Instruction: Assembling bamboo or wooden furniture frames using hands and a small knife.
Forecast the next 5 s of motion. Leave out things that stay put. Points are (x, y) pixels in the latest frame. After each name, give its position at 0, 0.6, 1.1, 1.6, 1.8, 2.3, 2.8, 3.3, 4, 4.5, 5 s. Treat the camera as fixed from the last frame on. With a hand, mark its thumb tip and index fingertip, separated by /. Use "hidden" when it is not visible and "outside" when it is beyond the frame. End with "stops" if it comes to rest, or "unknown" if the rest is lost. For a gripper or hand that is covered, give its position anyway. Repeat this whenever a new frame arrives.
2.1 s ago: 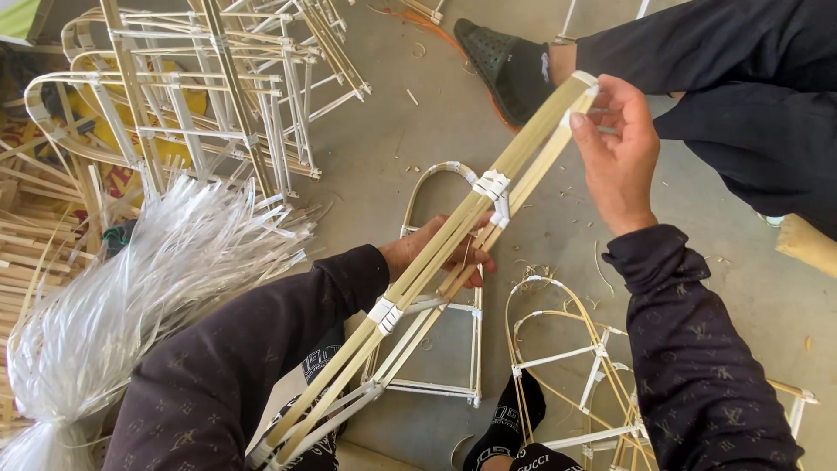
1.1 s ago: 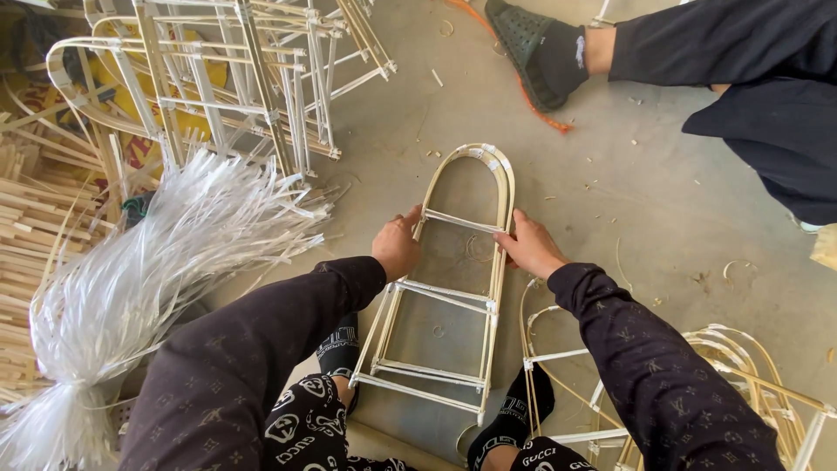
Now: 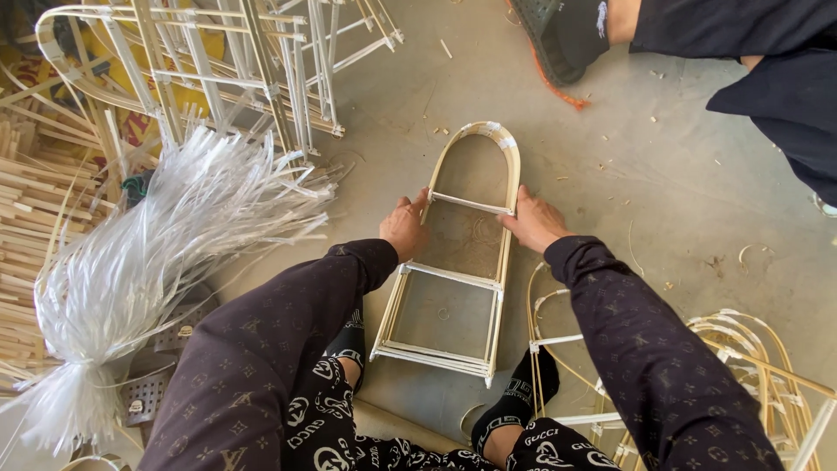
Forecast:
arched bamboo frame with white rungs: (582, 379) (603, 374) (669, 313) (704, 311) (631, 278) (588, 275) (608, 249) (678, 238) (712, 264) (738, 274) (668, 211)
left hand: (421, 229)/(423, 188) (413, 206)/(391, 177) (457, 202)/(442, 179) (569, 225)/(566, 151) (539, 194)/(552, 157) (521, 205)/(540, 195) (522, 162)/(541, 137) (603, 255)/(640, 192) (627, 299)/(663, 215) (621, 306)/(658, 225) (544, 162)/(543, 92)
right hand: (500, 216)/(521, 201) (534, 377)/(552, 375) (679, 284)/(648, 275) (746, 287)/(725, 246) (669, 270)/(670, 246) (605, 301)/(619, 279) (700, 214)/(698, 205) (672, 186)/(640, 169) (661, 181)/(632, 158) (652, 183)/(625, 160) (725, 170)/(699, 150)

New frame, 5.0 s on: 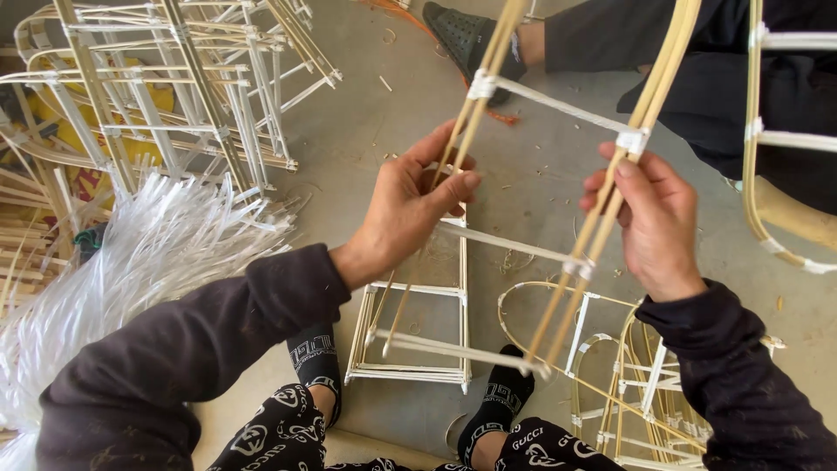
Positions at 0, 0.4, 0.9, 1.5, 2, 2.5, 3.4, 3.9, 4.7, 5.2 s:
arched bamboo frame with white rungs: (526, 196) (496, 221) (440, 239) (485, 215) (506, 214) (445, 249) (427, 283) (426, 280) stops
arched bamboo frame with white rungs: (628, 347) (628, 347) (628, 347) (628, 347) (628, 347) (628, 347) (628, 347) (628, 347) (655, 275) (555, 229)
left hand: (471, 178)/(463, 121) (453, 175)/(473, 157) (462, 215)/(489, 195) (425, 170)/(433, 147) (527, 188)/(486, 96) (400, 227)/(397, 197) (382, 264)/(386, 237) (384, 265)/(380, 231) (372, 220)/(350, 194) (493, 220)/(497, 172)
right hand: (621, 168)/(601, 154) (585, 217)/(564, 193) (594, 159)/(572, 157) (603, 163)/(567, 161) (562, 175)/(544, 146) (492, 233)/(491, 215) (470, 266)/(484, 249) (464, 265)/(482, 246) (629, 233)/(643, 225) (748, 116)/(702, 118)

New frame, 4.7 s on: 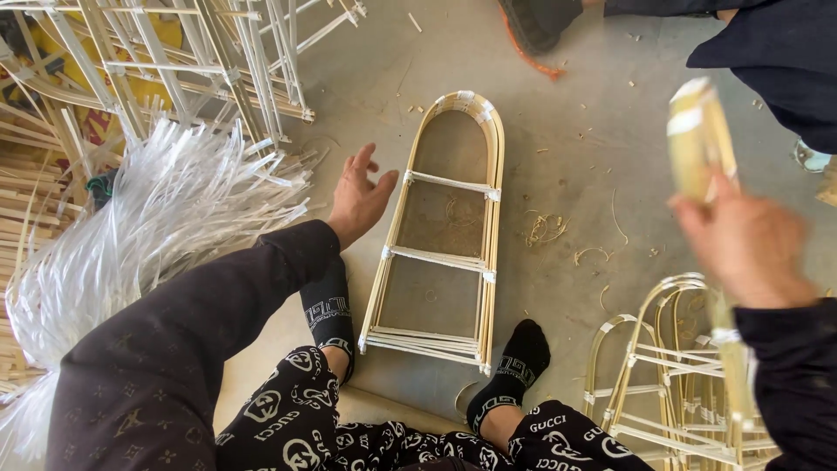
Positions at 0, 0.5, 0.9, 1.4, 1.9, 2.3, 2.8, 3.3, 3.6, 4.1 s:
arched bamboo frame with white rungs: (719, 262) (630, 212) (553, 209) (555, 221) (525, 129) (583, 114) (623, 128) (684, 141) (706, 315) (821, 278)
left hand: (393, 176)/(369, 146) (529, 184)/(538, 129) (494, 178)/(517, 153) (500, 173)/(522, 148) (460, 112)/(465, 85) (459, 91)/(452, 71) (508, 137)/(492, 105) (479, 233)/(501, 281) (495, 339)/(507, 341) (498, 244)/(515, 240)
right hand: (679, 206)/(696, 198) outside/(807, 71) (701, 104)/(707, 101) (708, 93)/(682, 119) (567, 222)/(577, 153) (509, 310)/(509, 229) (656, 181)/(609, 164) (708, 134)/(670, 130) (769, 184)/(730, 183) (699, 334)/(663, 288)

